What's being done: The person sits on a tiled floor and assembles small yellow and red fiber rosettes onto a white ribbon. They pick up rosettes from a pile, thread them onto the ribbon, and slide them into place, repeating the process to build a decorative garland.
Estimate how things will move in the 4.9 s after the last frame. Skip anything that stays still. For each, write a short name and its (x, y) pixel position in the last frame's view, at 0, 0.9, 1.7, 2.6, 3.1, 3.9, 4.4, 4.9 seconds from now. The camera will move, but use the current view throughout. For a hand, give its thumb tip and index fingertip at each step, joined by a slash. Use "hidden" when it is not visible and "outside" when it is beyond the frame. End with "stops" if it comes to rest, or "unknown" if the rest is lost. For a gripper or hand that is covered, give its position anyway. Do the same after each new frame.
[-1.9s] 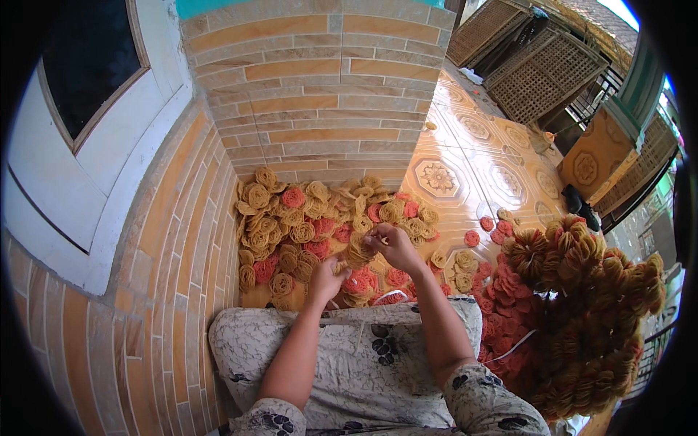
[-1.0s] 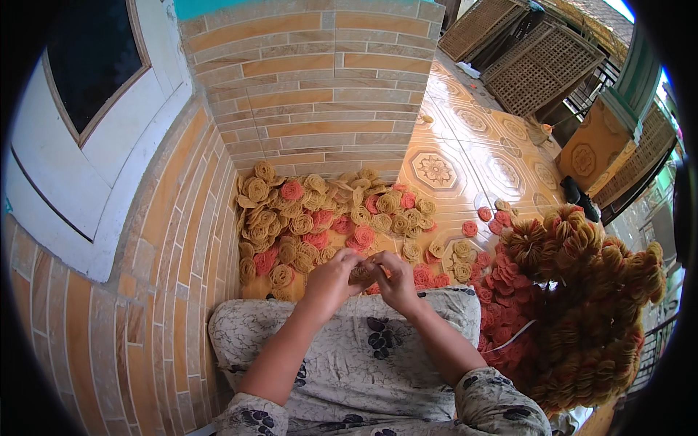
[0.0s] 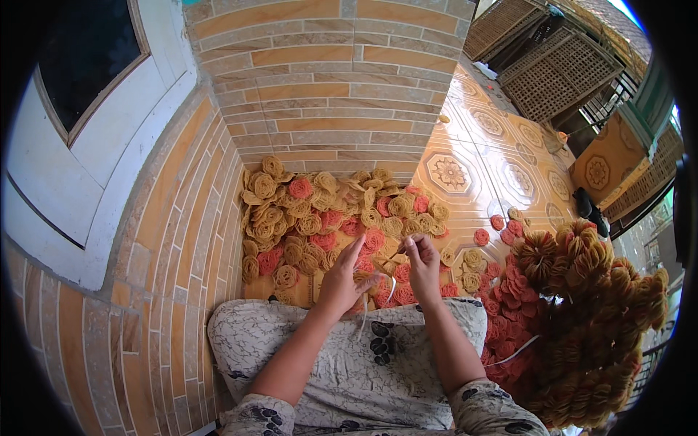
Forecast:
white ribbon garland with needle and threaded rosettes: (376, 292) (310, 286) (342, 286) (351, 287) (350, 286) (349, 289) (349, 285) (344, 291)
red fiber rosette: hidden hidden (407, 237) (386, 226) hidden hidden hidden hidden
red fiber rosette: hidden hidden hidden hidden (410, 239) (378, 231) hidden hidden
left hand: (386, 278)/(366, 239) (307, 269)/(303, 271) (342, 252)/(341, 254) (362, 263)/(362, 264) (359, 259)/(359, 260) (362, 265)/(360, 266) (351, 244)/(347, 238) (348, 262)/(344, 263)
right hand: (409, 240)/(406, 244) (331, 237)/(344, 235) (408, 233)/(414, 230) (393, 228)/(392, 229) (415, 237)/(419, 228) (392, 235)/(392, 229) (376, 229)/(378, 232) (370, 254)/(377, 249)

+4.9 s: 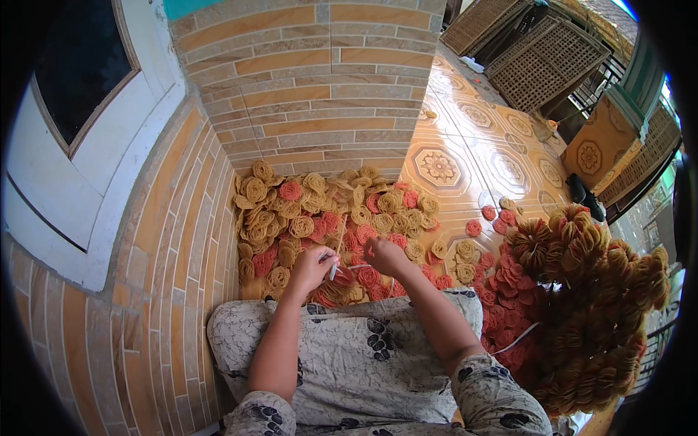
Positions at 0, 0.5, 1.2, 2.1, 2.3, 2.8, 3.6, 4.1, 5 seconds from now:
white ribbon garland with needle and threaded rosettes: (338, 288) (301, 305) (244, 304) (337, 322) (327, 330) (340, 306) (335, 295) stops
yellow fiber rosette: hidden hidden hidden hidden hidden hidden (377, 229) (362, 236) (356, 254)
left hand: (340, 259)/(336, 260) (282, 284)/(284, 283) (196, 305)/(194, 301) (371, 365)/(374, 360) (360, 375)/(366, 370) (329, 311)/(329, 307) (352, 254)/(354, 258) stops
right hand: (362, 250)/(369, 246) (497, 229)/(500, 228) (275, 300)/(259, 288) (316, 275)/(306, 253) (271, 299)/(255, 286) (316, 269)/(309, 253) (389, 220)/(377, 220) (374, 217)/(363, 214) (382, 220)/(385, 222)

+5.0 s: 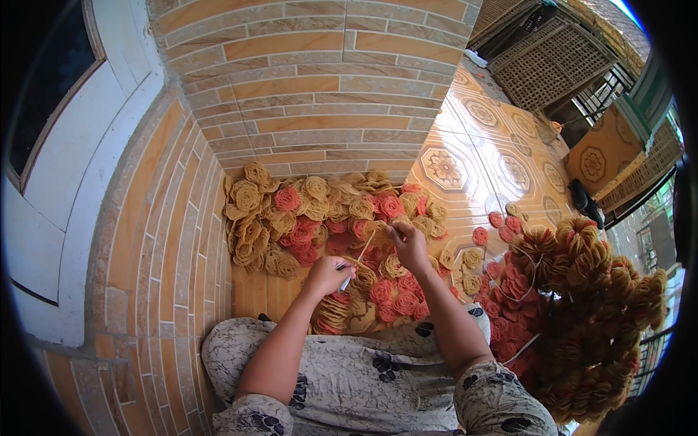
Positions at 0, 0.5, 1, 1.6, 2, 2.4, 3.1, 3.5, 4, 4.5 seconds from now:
yellow fiber rosette: (375, 232) (362, 261) hidden hidden hidden hidden hidden hidden hidden hidden
yellow fiber rosette: hidden hidden (388, 238) (360, 260) hidden hidden hidden hidden hidden hidden
yellow fiber rosette: hidden hidden hidden hidden (388, 232) (377, 235) (358, 261) hidden hidden hidden
left hand: (354, 269)/(352, 272) (358, 270)/(358, 272) (361, 276)/(359, 276) (353, 270)/(351, 269) (354, 270)/(352, 269) (357, 270)/(355, 269) (351, 271)/(350, 270) (352, 270)/(349, 269) (341, 262)/(339, 262) (341, 270)/(339, 270)
right hand: (388, 229)/(391, 229) (389, 267)/(385, 255) (392, 250)/(391, 244) (391, 260)/(392, 248) (389, 234)/(396, 229) (386, 234)/(387, 239) (383, 249)/(381, 234) (382, 231)/(382, 235) (368, 269)/(374, 257) (378, 248)/(380, 236)

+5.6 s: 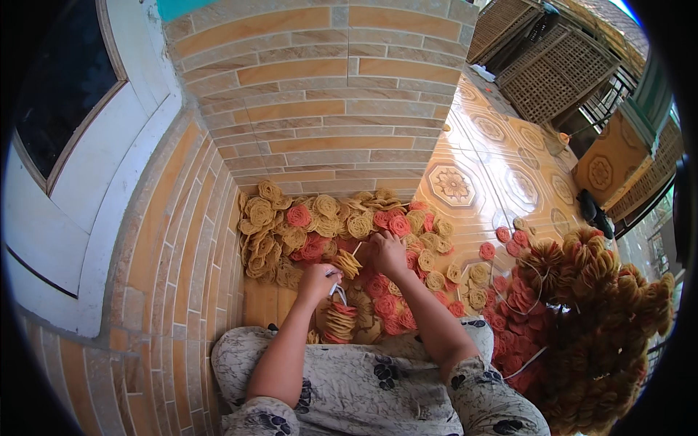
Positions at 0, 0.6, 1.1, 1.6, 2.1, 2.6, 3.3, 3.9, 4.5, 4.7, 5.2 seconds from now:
yellow fiber rosette: hidden (362, 227) (354, 228) (349, 247) hidden hidden hidden hidden hidden hidden hidden
red fiber rosette: hidden hidden hidden hidden hidden (384, 267) (386, 254) (357, 278) (364, 279) stops
red fiber rosette: hidden hidden hidden hidden hidden hidden hidden (382, 267) (385, 248) (384, 249) (373, 260)
left hand: (341, 275)/(340, 275) (337, 269)/(336, 269) (340, 266)/(340, 265) (342, 265)/(342, 265) (358, 265)/(358, 256) (370, 282)/(369, 281) (362, 288)/(362, 293) (360, 284)/(364, 284) stops
right hand: (370, 252)/(374, 239) (366, 229)/(367, 220) (364, 228)/(366, 238) (367, 238)/(365, 231) (370, 257)/(378, 253) (388, 238)/(391, 247) (391, 257)/(393, 256) (385, 268)/(389, 258) (400, 245)/(398, 251) (398, 245)/(399, 248) (388, 257)/(387, 256)

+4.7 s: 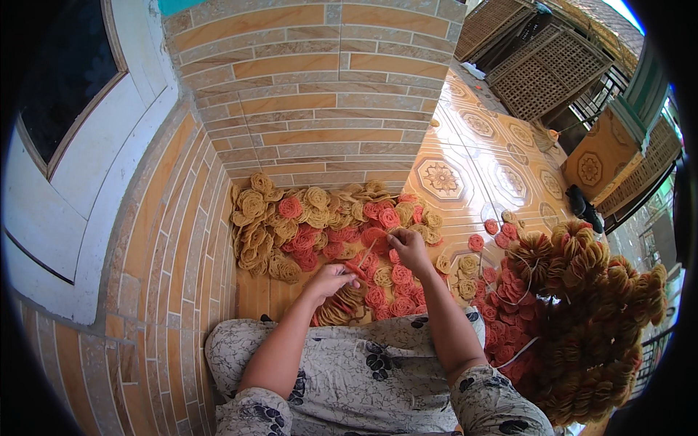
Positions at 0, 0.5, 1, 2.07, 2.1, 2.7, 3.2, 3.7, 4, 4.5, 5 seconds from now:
red fiber rosette: (374, 240) (363, 251) (354, 257) hidden hidden hidden hidden hidden hidden hidden hidden
yellow fiber rosette: hidden hidden hidden hidden hidden (381, 243) (379, 230) (379, 229) (376, 229) (377, 235) (367, 242)
right hand: (388, 236)/(389, 239) (378, 247)/(378, 247) (391, 240)/(401, 230) (378, 236)/(377, 236) (382, 233)/(382, 232) (386, 241)/(390, 238) (390, 229)/(390, 227) (390, 227)/(391, 223) (388, 230)/(389, 225) (387, 229)/(387, 232) (383, 238)/(377, 226)

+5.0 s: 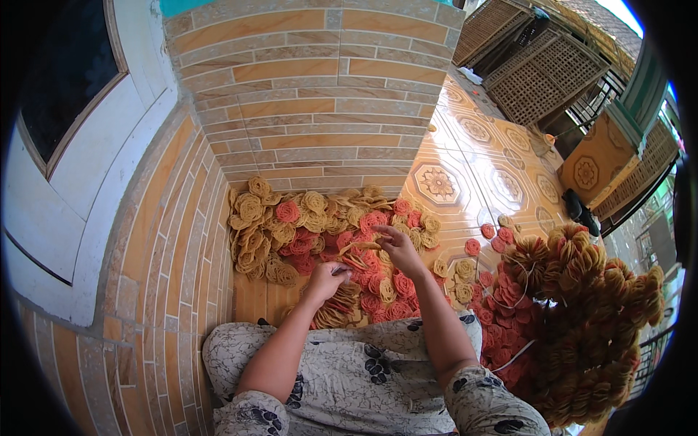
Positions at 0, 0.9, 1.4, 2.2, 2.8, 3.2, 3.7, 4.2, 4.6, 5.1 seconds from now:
yellow fiber rosette: hidden hidden (384, 235) (374, 236) (365, 257) hidden hidden hidden hidden hidden
yellow fiber rosette: hidden hidden hidden hidden (384, 237) (375, 234) (367, 257) hidden hidden hidden
left hand: (350, 272)/(349, 270) (348, 268)/(350, 265) (341, 261)/(342, 258) (352, 272)/(351, 268) stops
right hand: (380, 243)/(374, 230) (385, 252)/(374, 247) (394, 235)/(392, 231) (385, 244)/(382, 236) (392, 233)/(392, 236) (384, 237)/(381, 237) (390, 245)/(395, 239) (381, 249)/(379, 242) (400, 244)/(400, 239) (390, 247)/(392, 245)

